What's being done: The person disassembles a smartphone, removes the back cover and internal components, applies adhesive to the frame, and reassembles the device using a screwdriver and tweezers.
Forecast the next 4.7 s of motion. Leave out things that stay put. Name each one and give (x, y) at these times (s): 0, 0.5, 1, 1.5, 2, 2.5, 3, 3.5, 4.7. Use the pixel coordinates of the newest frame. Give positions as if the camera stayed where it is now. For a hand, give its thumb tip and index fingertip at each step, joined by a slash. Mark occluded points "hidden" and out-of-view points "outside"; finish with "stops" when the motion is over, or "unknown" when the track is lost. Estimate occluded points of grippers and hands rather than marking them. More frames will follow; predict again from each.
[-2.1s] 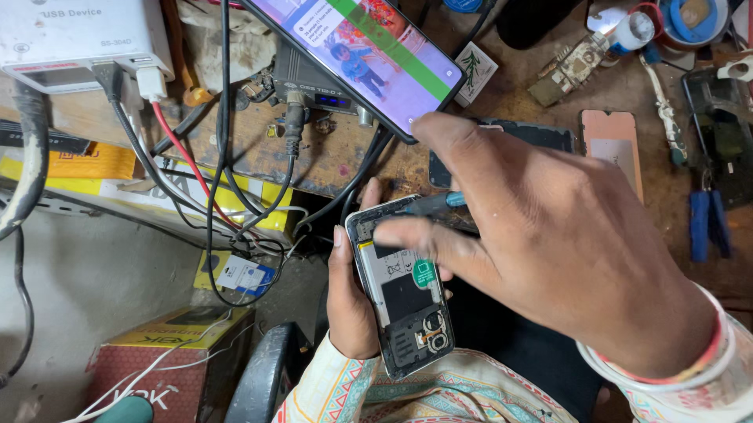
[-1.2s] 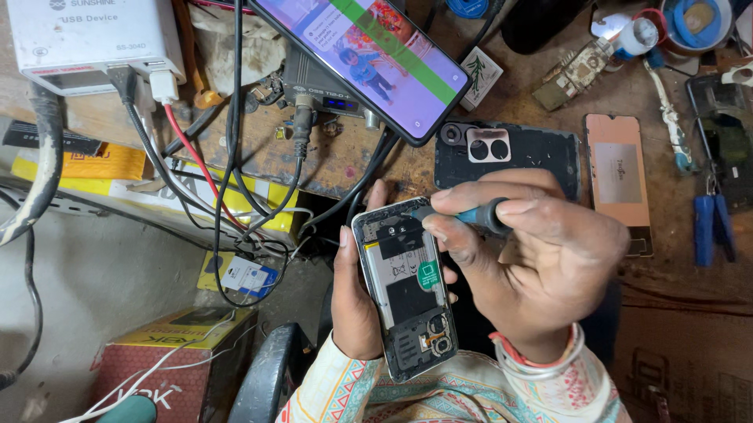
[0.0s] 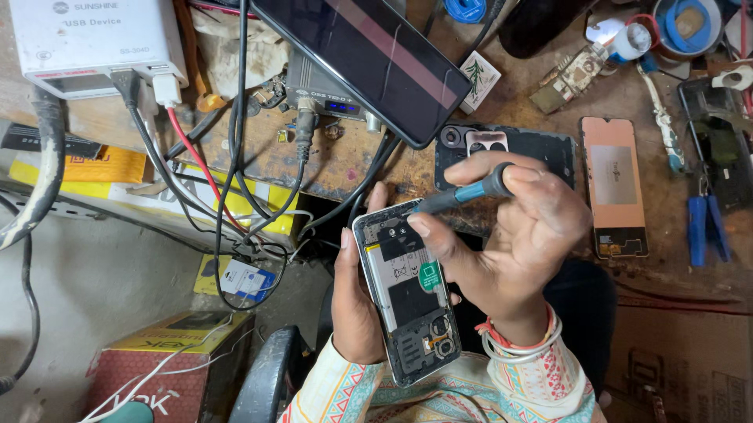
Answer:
black and teal precision screwdriver: (461, 195) (463, 197) (484, 190) (426, 211) (416, 204) (431, 203) (425, 215) (586, 149) (445, 234)
left hand: (338, 234)/(381, 190) (340, 232)/(383, 187) (337, 231)/(384, 186) (344, 237)/(387, 190) (342, 241)/(392, 200) (346, 238)/(390, 191) (352, 238)/(388, 194) (340, 238)/(380, 189) (347, 234)/(388, 190)
right hand: (438, 216)/(520, 167) (436, 215)/(532, 170) (453, 216)/(547, 169) (405, 230)/(449, 126) (403, 224)/(434, 116) (412, 222)/(450, 105) (411, 225)/(453, 124) (551, 160)/(659, 70) (438, 250)/(484, 191)

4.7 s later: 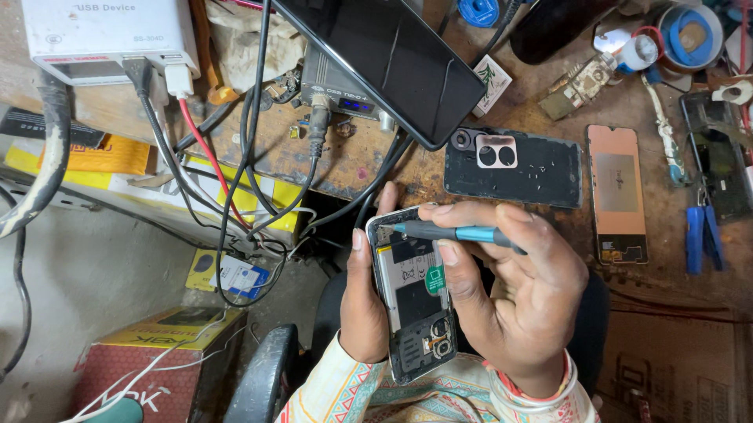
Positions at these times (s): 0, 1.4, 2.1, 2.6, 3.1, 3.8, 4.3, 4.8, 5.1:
black and teal precision screwdriver: (459, 234) (430, 247) (407, 221) (406, 218) (406, 211) (406, 218) (386, 225) (471, 205) (584, 157)
left hand: (354, 231)/(395, 189) (353, 226)/(387, 181) (348, 221)/(389, 178) (350, 224)/(392, 185) (355, 223)/(394, 181) (365, 226)/(418, 207) (368, 228)/(396, 183) (353, 226)/(388, 181) (346, 224)/(389, 179)
right hand: (450, 250)/(503, 192) (423, 280)/(426, 206) (386, 246)/(462, 191) (414, 227)/(481, 182) (415, 220)/(474, 168) (392, 230)/(455, 119) (379, 228)/(417, 124) (453, 219)/(542, 113) (546, 174)/(645, 85)

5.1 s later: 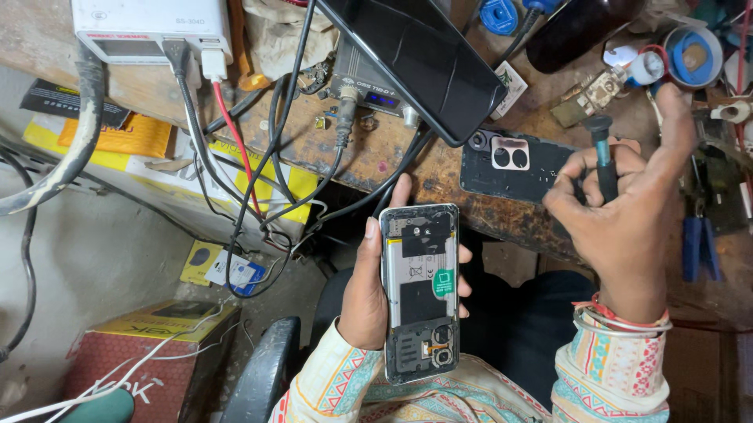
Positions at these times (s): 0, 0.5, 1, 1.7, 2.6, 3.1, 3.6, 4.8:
opened smartphone body: (420, 293) (414, 293) (415, 299) (405, 293) (415, 311) (395, 282) (478, 323) (450, 327)
black and teal precision screwdriver: (605, 165) (637, 179) (631, 239) (689, 234) (678, 221) stops
left hand: (363, 219)/(404, 179) (355, 219)/(402, 178) (359, 217)/(422, 185) (347, 228)/(431, 202) (380, 251)/(416, 199) (302, 258)/(394, 191) (391, 251)/(436, 241) (447, 352)/(466, 329)
right hand: (558, 182)/(660, 101) (582, 184)/(662, 130) (606, 247)/(635, 227) (685, 260)/(703, 249) (662, 262)/(686, 254) (455, 348)/(449, 324) (519, 389)/(557, 356) (477, 317)/(477, 294)

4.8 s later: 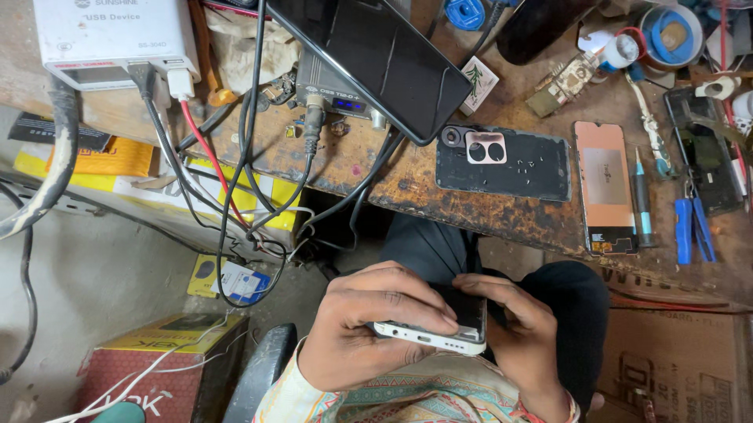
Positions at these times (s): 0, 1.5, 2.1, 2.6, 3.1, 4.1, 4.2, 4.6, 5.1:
opened smartphone body: (438, 323) (481, 335) (421, 313) (405, 325) (383, 288) (367, 283) stops
left hand: (429, 349)/(445, 324) (402, 321)/(377, 227) (384, 298)/(380, 251) (373, 304)/(369, 234) (311, 250)/(389, 195) (296, 236)/(376, 187) (296, 235)/(372, 192) (288, 233)/(365, 187) (287, 238)/(382, 207)
right hand: (470, 311)/(467, 288) (563, 421)/(580, 412) (517, 397)/(538, 380) (477, 400)/(514, 384) (413, 405)/(421, 399) (417, 388)/(427, 397) (420, 385)/(432, 395) (420, 380)/(439, 390) (433, 376)/(464, 370)

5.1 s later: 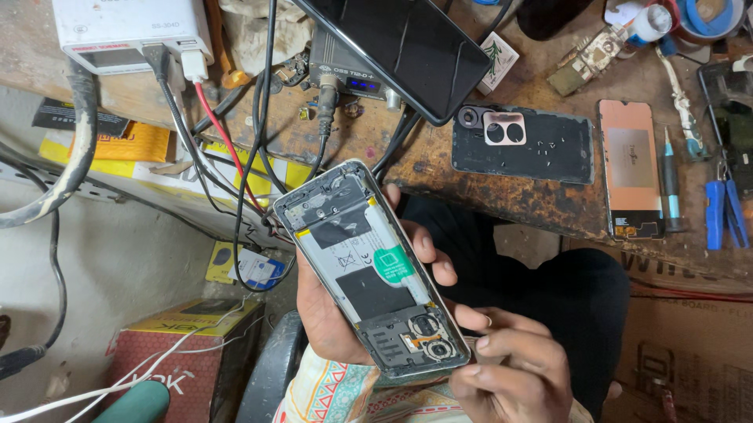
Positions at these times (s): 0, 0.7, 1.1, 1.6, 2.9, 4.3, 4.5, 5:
opened smartphone body: (373, 270) (455, 338) (464, 346) (492, 378) (506, 361) (539, 356) (543, 362) (526, 351)
left hand: (296, 226)/(391, 193) (359, 251)/(422, 294) (365, 254)/(421, 274) (474, 346)/(490, 330) (511, 347)/(533, 328) (471, 371)/(519, 358) (476, 378)/(515, 370) (506, 386)/(493, 360)
right hand: (446, 365)/(477, 360) (568, 371)/(591, 341) (580, 402)/(600, 357) (570, 370)/(561, 329) (585, 346)/(583, 313) (545, 387)/(577, 360) (559, 399)/(577, 369) (533, 386)/(550, 356)

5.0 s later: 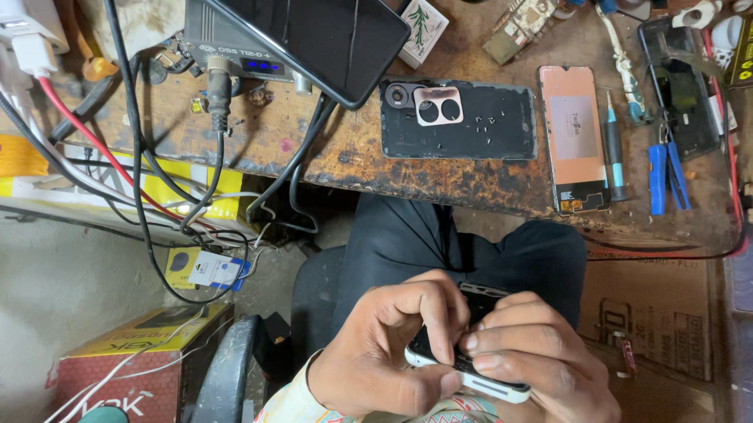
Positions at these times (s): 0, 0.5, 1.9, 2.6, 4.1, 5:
opened smartphone body: (471, 348) (432, 391) (386, 286) (394, 299) (419, 296) (418, 315)
white and grey handled blade tool: hidden hidden hidden hidden (629, 331) (652, 334)
left hand: (451, 389)/(435, 364) outside/(485, 286) (409, 301)/(382, 274) (412, 322)/(393, 289) (438, 318)/(421, 280) (445, 352)/(398, 303)
right hand: (481, 384)/(496, 352) outside/(497, 409) (516, 299)/(522, 272) (604, 266)/(613, 287) (676, 330)/(644, 326) (580, 329)/(616, 304)

